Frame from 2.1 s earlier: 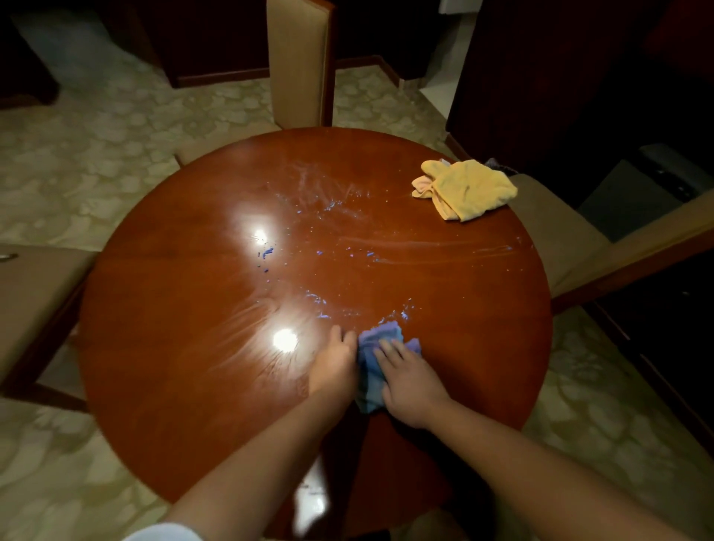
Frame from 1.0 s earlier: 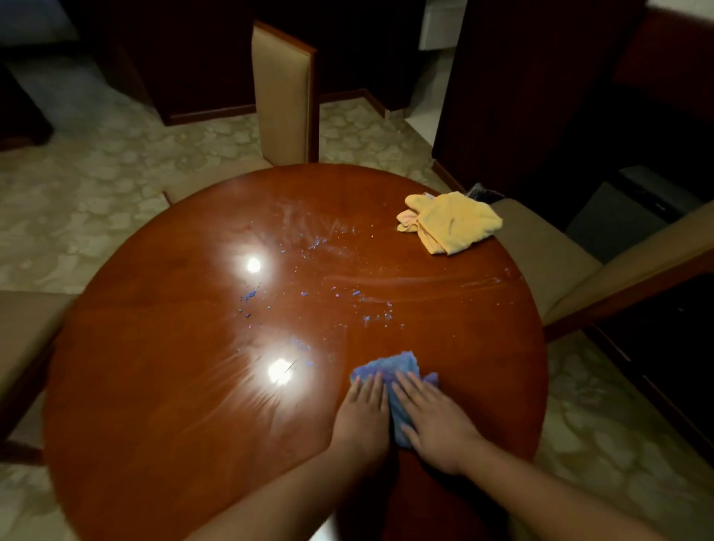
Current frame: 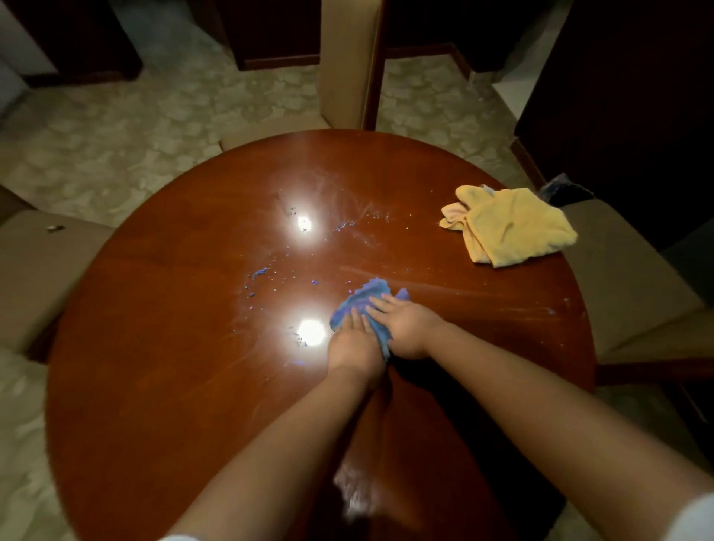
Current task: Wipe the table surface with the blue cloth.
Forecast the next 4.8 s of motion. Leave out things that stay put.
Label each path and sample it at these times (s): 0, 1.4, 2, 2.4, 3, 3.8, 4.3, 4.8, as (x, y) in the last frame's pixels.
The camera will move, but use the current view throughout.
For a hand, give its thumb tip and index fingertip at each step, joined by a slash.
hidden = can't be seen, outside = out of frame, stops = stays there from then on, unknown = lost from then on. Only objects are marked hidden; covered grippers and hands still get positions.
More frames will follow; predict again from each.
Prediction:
blue cloth: (369, 315) (297, 346) (291, 395) (305, 389) (337, 382) (482, 384) (515, 299) (519, 350)
left hand: (379, 342)/(363, 304) (295, 375)/(306, 330) (271, 426)/(299, 379) (287, 416)/(314, 363) (324, 411)/(345, 364) (473, 403)/(493, 366) (502, 330)/(516, 290) (502, 380)/(518, 341)
right hand: (382, 341)/(364, 299) (291, 380)/(299, 332) (280, 425)/(292, 374) (295, 417)/(305, 363) (326, 409)/(340, 358) (478, 410)/(489, 364) (517, 323)/(520, 286) (523, 374)/(522, 330)

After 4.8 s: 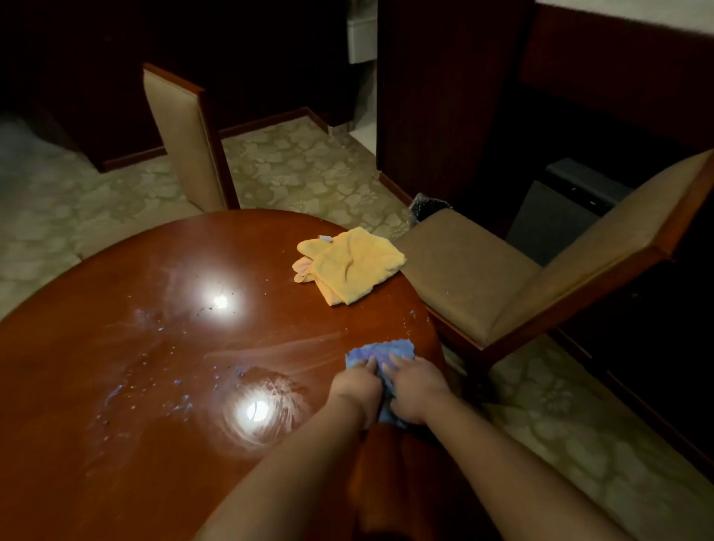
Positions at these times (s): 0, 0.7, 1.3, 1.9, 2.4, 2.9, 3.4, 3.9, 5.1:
blue cloth: (382, 373) (387, 326) (400, 306) (400, 380) (352, 422) (382, 343) (411, 313) (431, 381) (319, 476)
left hand: (375, 406)/(382, 363) (396, 355)/(385, 313) (399, 330)/(395, 293) (390, 402)/(402, 362) (339, 457)/(356, 405) (386, 378)/(382, 336) (411, 341)/(409, 302) (422, 412)/(438, 368) (289, 496)/(315, 459)
right hand: (387, 394)/(380, 353) (393, 344)/(382, 312) (404, 319)/(400, 291) (397, 406)/(407, 364) (349, 462)/(359, 409) (391, 370)/(384, 332) (413, 338)/(416, 303) (425, 417)/(444, 369) (335, 506)/(336, 449)

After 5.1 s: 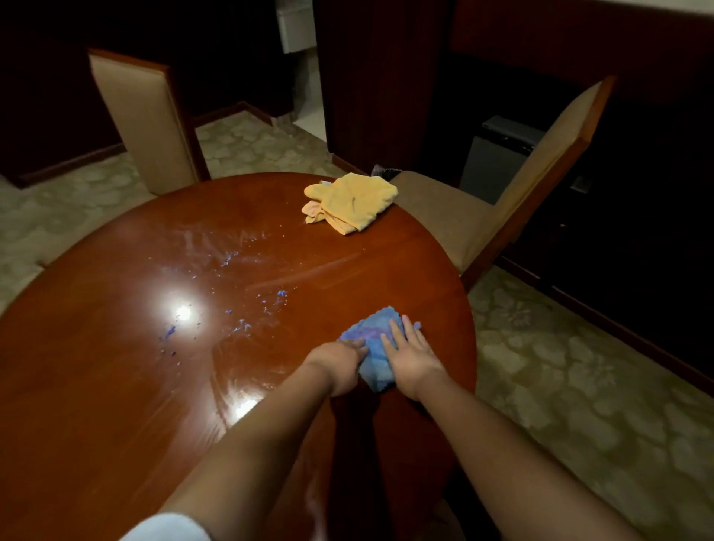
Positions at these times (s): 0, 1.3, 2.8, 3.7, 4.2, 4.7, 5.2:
blue cloth: (377, 346) (378, 273) (422, 356) (345, 258) (339, 268) (335, 286) (336, 283)
left hand: (360, 361)/(369, 338) (357, 302)/(356, 306) (391, 368)/(397, 365) (322, 277)/(326, 277) (324, 288)/(324, 285) (325, 309)/(323, 307) (325, 306)/(320, 304)
right hand: (395, 363)/(385, 326) (369, 286)/(367, 279) (403, 379)/(414, 361) (332, 269)/(328, 247) (327, 276)/(322, 260) (322, 298)/(316, 275) (322, 300)/(322, 265)

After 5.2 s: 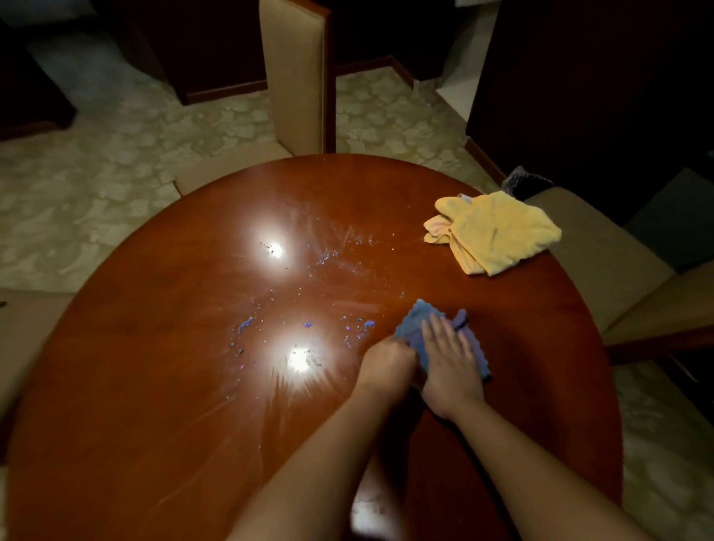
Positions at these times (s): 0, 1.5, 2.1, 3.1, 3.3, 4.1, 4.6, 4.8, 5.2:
blue cloth: (440, 342) (361, 229) (327, 223) (251, 241) (254, 241) (244, 241) (266, 224) (271, 236) (242, 293)
left hand: (417, 368)/(410, 359) (350, 255)/(346, 254) (318, 246)/(313, 238) (221, 252)/(229, 245) (232, 259)/(238, 258) (229, 251)/(233, 252) (250, 240)/(261, 227) (248, 254)/(261, 240) (215, 316)/(231, 299)
right hand: (415, 356)/(429, 311) (352, 237)/(341, 220) (313, 222)/(306, 206) (263, 228)/(262, 212) (257, 229)/(254, 210) (248, 236)/(232, 220) (272, 221)/(260, 204) (272, 238)/(265, 218) (241, 293)/(227, 270)

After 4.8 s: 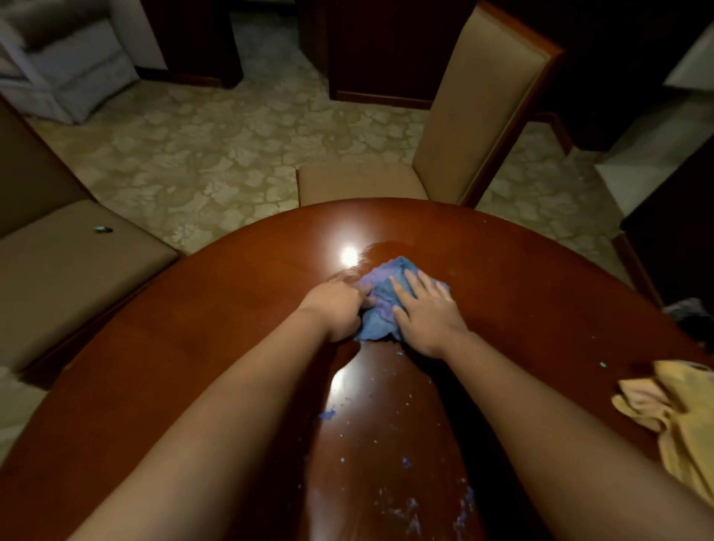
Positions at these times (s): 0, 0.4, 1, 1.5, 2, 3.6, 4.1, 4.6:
blue cloth: (394, 298) (335, 362) (366, 537) (390, 520) (381, 492) outside (264, 513) outside
left hand: (359, 311)/(378, 296) (293, 382)/(318, 360) outside outside/(275, 539) (240, 521)/(269, 492) (165, 538)/(145, 534) (212, 466)/(214, 455) (235, 528)/(239, 518)
right hand: (394, 302)/(394, 272) (336, 365)/(329, 324) (379, 533)/(330, 499) outside/(356, 482) (388, 499)/(377, 476) outside (189, 539)/(247, 484) outside

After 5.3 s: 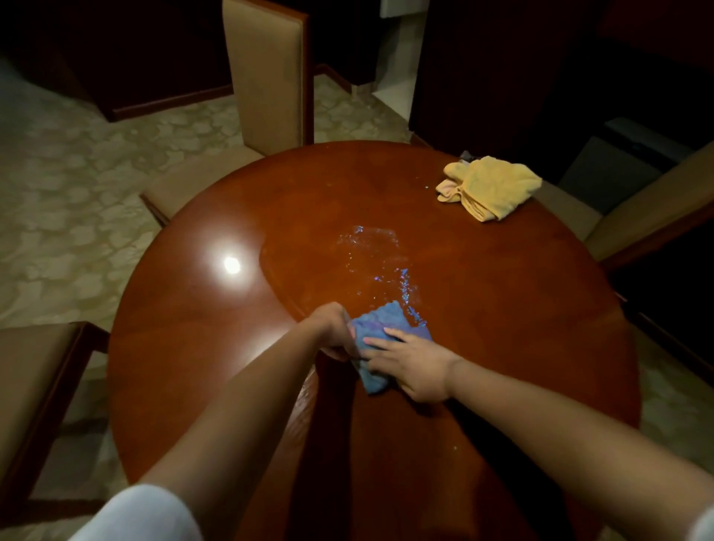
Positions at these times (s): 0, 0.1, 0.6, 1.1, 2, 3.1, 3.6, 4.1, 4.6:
blue cloth: (386, 342) (391, 345) (405, 335) (416, 329) (394, 257) (340, 237) (375, 269) (389, 284) (382, 284)
left hand: (355, 359)/(352, 344) (359, 358)/(353, 346) (372, 334)/(369, 338) (384, 331)/(384, 333) (371, 274)/(372, 277) (351, 259)/(353, 266) (389, 296)/(387, 294) (348, 306)/(342, 304) (347, 297)/(346, 302)
right hand: (392, 374)/(364, 357) (405, 386)/(377, 370) (434, 355)/(411, 324) (419, 370)/(435, 358) (404, 274)/(399, 247) (362, 246)/(339, 243) (395, 279)/(386, 281) (375, 289)/(373, 259) (368, 289)/(366, 277)

